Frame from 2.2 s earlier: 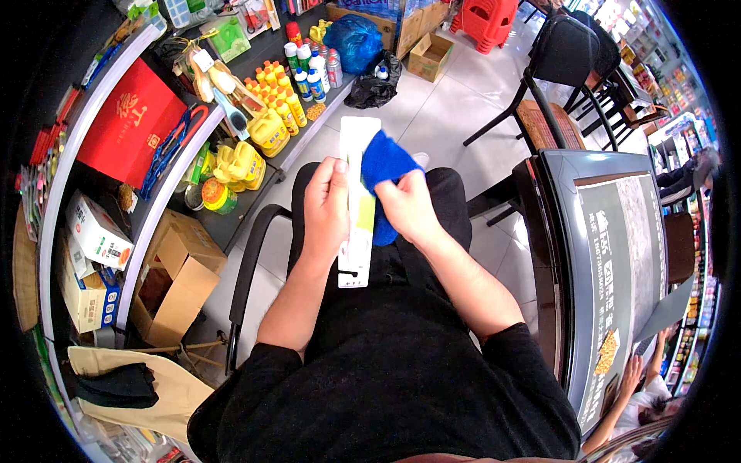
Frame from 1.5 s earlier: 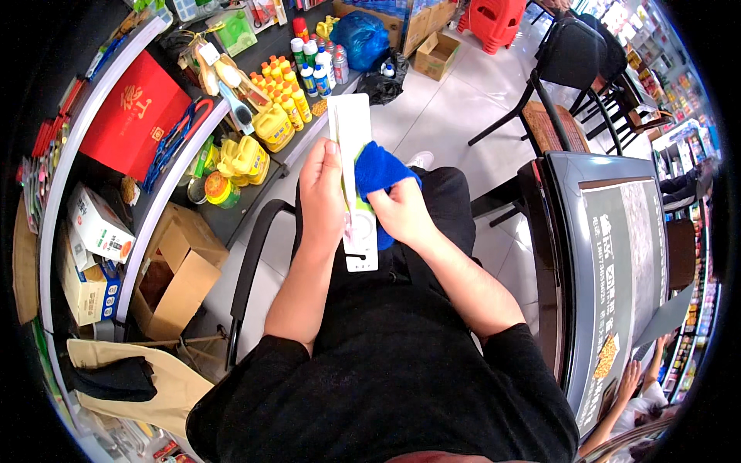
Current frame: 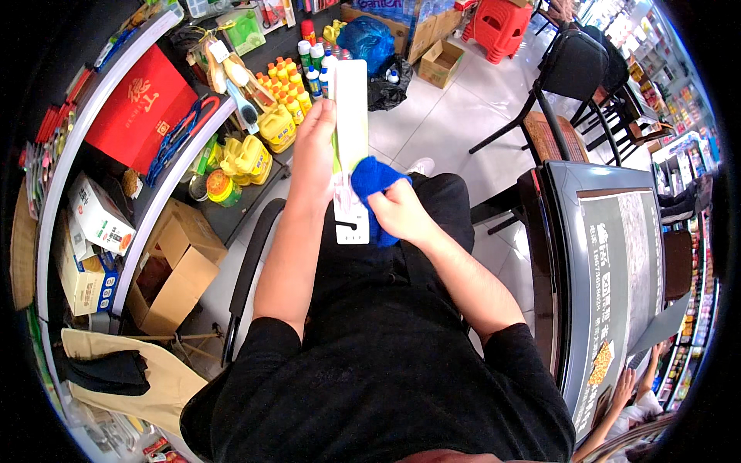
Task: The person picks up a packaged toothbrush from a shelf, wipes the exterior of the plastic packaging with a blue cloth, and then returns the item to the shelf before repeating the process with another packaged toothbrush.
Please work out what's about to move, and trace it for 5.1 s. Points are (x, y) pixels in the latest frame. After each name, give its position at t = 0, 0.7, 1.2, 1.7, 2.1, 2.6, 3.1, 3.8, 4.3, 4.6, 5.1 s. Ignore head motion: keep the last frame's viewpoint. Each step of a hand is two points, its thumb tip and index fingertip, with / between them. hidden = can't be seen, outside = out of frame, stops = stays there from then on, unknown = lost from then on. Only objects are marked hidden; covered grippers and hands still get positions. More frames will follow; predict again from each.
white and green toothbrush package: (351, 152) (338, 145) (329, 128) (326, 124) (323, 125) (317, 124) (337, 124) (344, 131) (362, 126) (380, 111) (415, 132)
blue cloth: (375, 185) (364, 179) (365, 206) (362, 201) (366, 203) (375, 198) (375, 173) (381, 165) (391, 155) (405, 142) (444, 103)
left hand: (329, 100)/(349, 101) (312, 88)/(331, 89) (300, 78)/(322, 76) (295, 89)/(326, 77) (291, 94)/(318, 79) (286, 95)/(315, 76) (316, 103)/(339, 83) (323, 110)/(349, 92) (348, 120)/(377, 102) (378, 141)/(384, 108) (404, 192)/(405, 138)
right hand: (360, 180)/(355, 177) (351, 180)/(346, 182) (354, 201)/(349, 201) (357, 190)/(350, 189) (367, 182)/(359, 180) (383, 165)/(373, 170) (360, 174)/(358, 150) (363, 171)/(365, 145) (369, 159)/(368, 140) (385, 144)/(381, 123) (441, 102)/(429, 92)

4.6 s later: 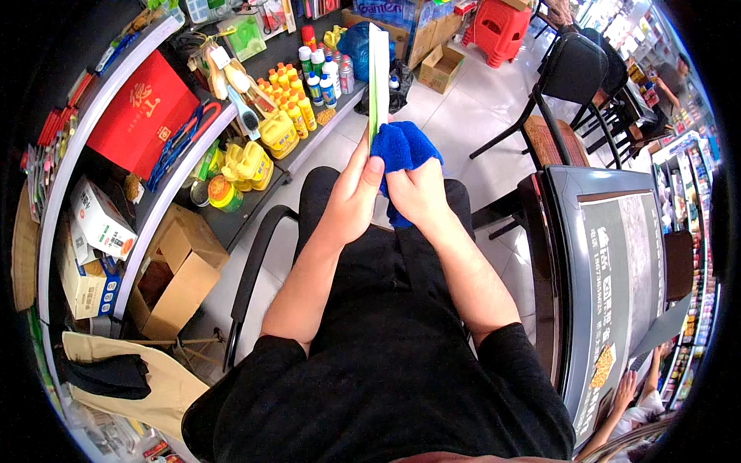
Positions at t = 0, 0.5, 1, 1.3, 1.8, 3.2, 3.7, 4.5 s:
white and green toothbrush package: (377, 120) (413, 140) (375, 181) (390, 162) (389, 160) (337, 119) (335, 124) (343, 133)
blue cloth: (403, 150) (442, 111) (405, 149) (424, 114) (424, 121) (371, 195) (366, 177) (371, 166)
left hand: (376, 151)/(382, 117) (403, 200)/(403, 147) (381, 170)/(378, 140) (387, 178)/(386, 144) (387, 175)/(389, 143) (318, 143)/(360, 134) (310, 143)/(349, 122) (321, 161)/(351, 142)
right hand: (383, 153)/(379, 132) (439, 110)/(427, 100) (395, 146)/(396, 130) (414, 109)/(409, 105) (414, 116)/(402, 111) (352, 201)/(354, 184) (349, 185)/(354, 168) (360, 159)/(357, 161)

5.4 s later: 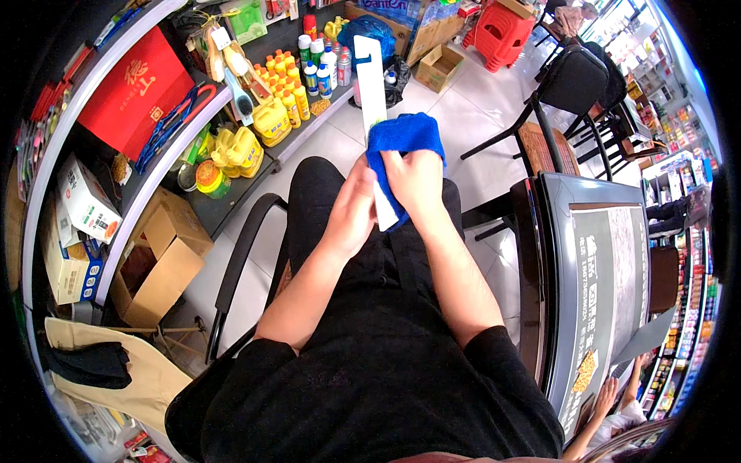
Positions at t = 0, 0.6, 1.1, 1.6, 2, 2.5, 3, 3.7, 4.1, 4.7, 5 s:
white and green toothbrush package: (376, 131) (383, 136) (396, 159) (386, 161) (395, 166) (389, 166) (386, 163) (393, 166) (393, 175) (387, 182) (398, 187)
blue cloth: (403, 141) (399, 164) (421, 118) (401, 154) (421, 127) (420, 137) (420, 151) (428, 157) (425, 160) (420, 172) (439, 153)
left hand: (365, 165)/(385, 144) (347, 163)/(368, 137) (396, 186)/(388, 153) (379, 186)/(377, 156) (385, 190)/(386, 162) (382, 189)/(386, 164) (376, 183)/(380, 160) (380, 185)/(388, 167) (387, 172)/(390, 169) (381, 174)/(387, 177) (390, 178)/(394, 180)
right hand: (379, 141)/(395, 152) (371, 168)/(386, 143) (406, 117)/(407, 117) (391, 148)/(389, 146) (420, 112)/(407, 110) (411, 124)/(404, 125) (411, 150)/(405, 134) (416, 162)/(412, 144) (413, 155)/(411, 151) (407, 170)/(406, 161) (424, 155)/(419, 147)

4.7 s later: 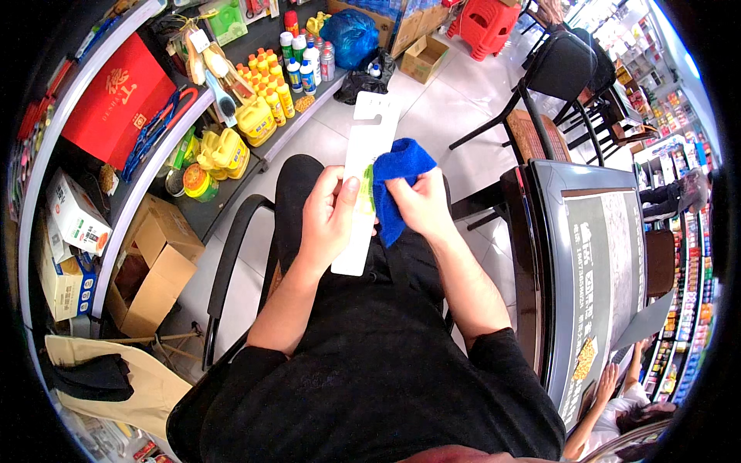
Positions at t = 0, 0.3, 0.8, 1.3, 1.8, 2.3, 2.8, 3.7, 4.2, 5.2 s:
white and green toothbrush package: (362, 183) (374, 187) (368, 202) (392, 202) (424, 233) (353, 300) (298, 139) (361, 45) (367, 47) (370, 57)
blue cloth: (398, 169) (417, 147) (405, 150) (438, 125) (464, 141) (406, 172) (334, 53) (380, 15) stops
left hand: (355, 174)/(363, 177) (364, 179)/(370, 180) (366, 198)/(364, 191) (388, 203)/(387, 195) (420, 188)/(409, 180) (363, 230)/(350, 201) (299, 96)/(296, 86) (361, 36)/(351, 18) (367, 37)/(356, 21) (367, 43)/(361, 28)
right hand: (384, 168)/(382, 158) (400, 150)/(394, 142) (391, 145)/(379, 128) (422, 116)/(418, 105) (442, 134)/(436, 126) (389, 157)/(379, 151) (322, 45)/(315, 52) (374, 9)/(367, 9) (377, 13)/(372, 6) (372, 17)/(372, 13)

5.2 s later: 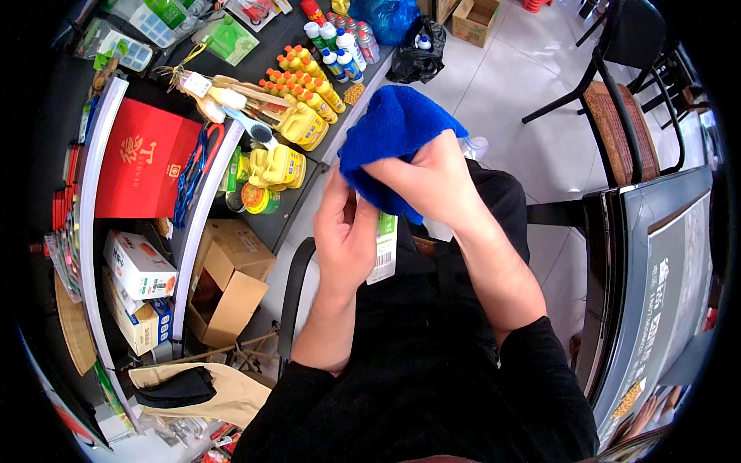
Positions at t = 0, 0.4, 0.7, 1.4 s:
white and green toothbrush package: (383, 220) (378, 201) (378, 207) (376, 207)
blue cloth: (394, 134) (417, 125) (404, 127) (415, 131)
left hand: (375, 185)/(359, 144) (372, 183)/(350, 139) (368, 182)/(341, 137) (366, 183)/(342, 135)
right hand: (367, 148)/(368, 122) (423, 103)/(403, 97) (378, 134)/(371, 119) (393, 138)/(381, 115)

